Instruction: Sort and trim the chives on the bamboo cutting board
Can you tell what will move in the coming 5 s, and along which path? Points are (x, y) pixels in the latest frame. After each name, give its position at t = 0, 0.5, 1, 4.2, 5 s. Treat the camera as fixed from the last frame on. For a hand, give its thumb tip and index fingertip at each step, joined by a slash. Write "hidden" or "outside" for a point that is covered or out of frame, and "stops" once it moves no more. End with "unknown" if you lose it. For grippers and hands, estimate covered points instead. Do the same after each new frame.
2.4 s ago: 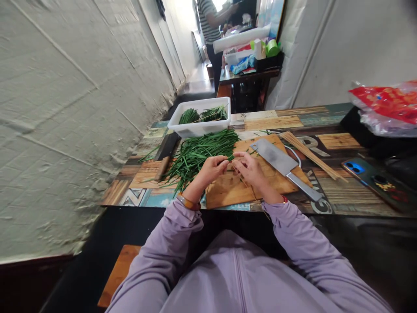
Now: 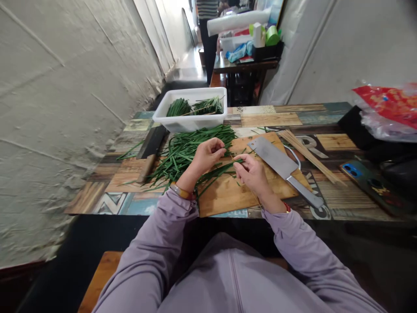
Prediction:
left hand: (226, 151)/(223, 150) (229, 155)/(230, 156) (228, 156)/(228, 157) (208, 145)/(211, 147) (224, 154)/(227, 156)

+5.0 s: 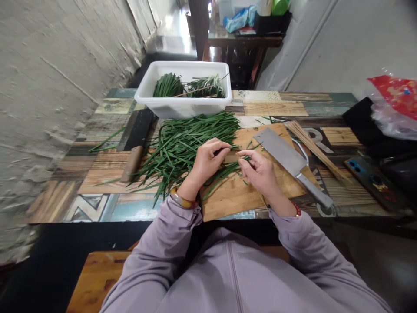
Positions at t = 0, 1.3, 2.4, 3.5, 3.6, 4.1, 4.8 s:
large pile of loose chives: (186, 143) (186, 143) (186, 143) (205, 133) (206, 132) (204, 130) (198, 141)
left hand: (229, 149)/(232, 151) (231, 154)/(233, 156) (238, 165)/(241, 164) (210, 127)/(212, 119) (210, 128)/(211, 121) (204, 118)/(205, 107) (206, 158)/(207, 129)

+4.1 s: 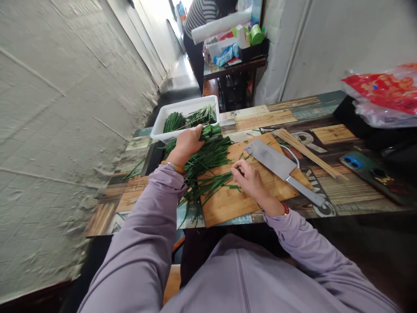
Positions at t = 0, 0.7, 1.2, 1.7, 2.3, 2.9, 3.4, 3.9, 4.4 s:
small bunch of chives on a bamboo skewer: (219, 180) (220, 183) (218, 185) (214, 196) (214, 197) (214, 190) stops
large pile of loose chives: (203, 151) (199, 160) (199, 160) (194, 163) stops
left hand: (202, 142)/(202, 133) (208, 174)/(205, 150) (208, 171)/(206, 147) (217, 169)/(210, 145) (212, 163)/(206, 143) (206, 188)/(207, 182) (193, 170)/(196, 164) (206, 161)/(208, 154) (204, 163)/(205, 156)
right hand: (232, 170)/(233, 171) (231, 172)/(233, 174) (230, 174)/(229, 175) (225, 185)/(223, 185) (223, 190)/(220, 189) (227, 181)/(224, 180) (228, 178)/(226, 177) stops

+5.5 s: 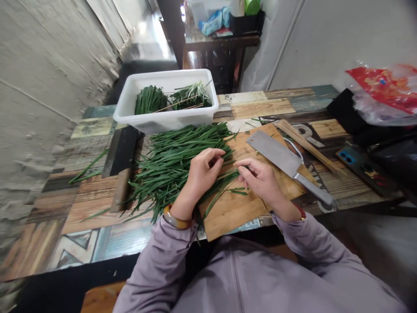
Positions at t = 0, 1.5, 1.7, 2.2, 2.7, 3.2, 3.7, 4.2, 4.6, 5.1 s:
left hand: (220, 160)/(225, 159) (231, 164)/(231, 167) (231, 164)/(231, 166) (229, 163)/(232, 165) (231, 165)/(233, 167) (222, 159)/(225, 160) (211, 152)/(211, 152) (209, 152)/(214, 152) (216, 151)/(219, 153) (225, 158)/(224, 154)
right hand: (238, 169)/(233, 168) (238, 166)/(234, 164) (238, 166)/(233, 164) (238, 166)/(233, 164) (239, 167)/(235, 154) (238, 167)/(236, 164) stops

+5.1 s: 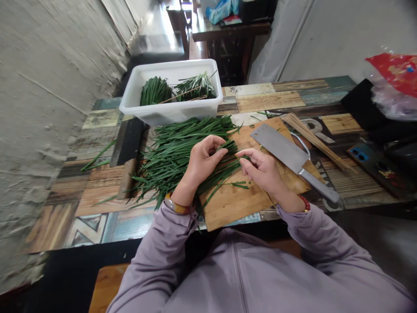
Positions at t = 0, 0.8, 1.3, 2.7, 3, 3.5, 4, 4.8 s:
small bunch of chives on a bamboo skewer: (226, 170) (227, 170) (231, 167) (232, 166) (232, 167) (235, 164) (226, 170) (228, 170)
left hand: (227, 150)/(226, 147) (227, 150)/(227, 151) (230, 152)/(233, 156) (230, 155)/(233, 160) (230, 156)/(233, 161) (233, 159)/(236, 161) (213, 144)/(217, 146) (220, 151)/(222, 154)
right hand: (240, 161)/(235, 157) (240, 160)/(236, 157) (242, 159)/(238, 155) (240, 159)/(240, 144) (241, 159)/(237, 144) (239, 160)/(240, 157) (240, 161)/(238, 160) (239, 161)/(236, 158)

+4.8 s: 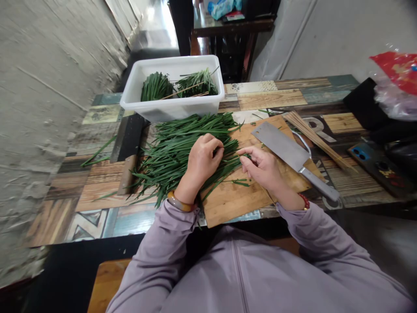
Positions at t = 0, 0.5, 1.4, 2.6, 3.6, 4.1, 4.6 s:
left hand: (220, 149)/(223, 151) (228, 152)/(230, 155) (229, 153)/(235, 154) (222, 151)/(223, 151) (226, 150)/(230, 154) (228, 152)/(233, 156) (230, 153)/(234, 155)

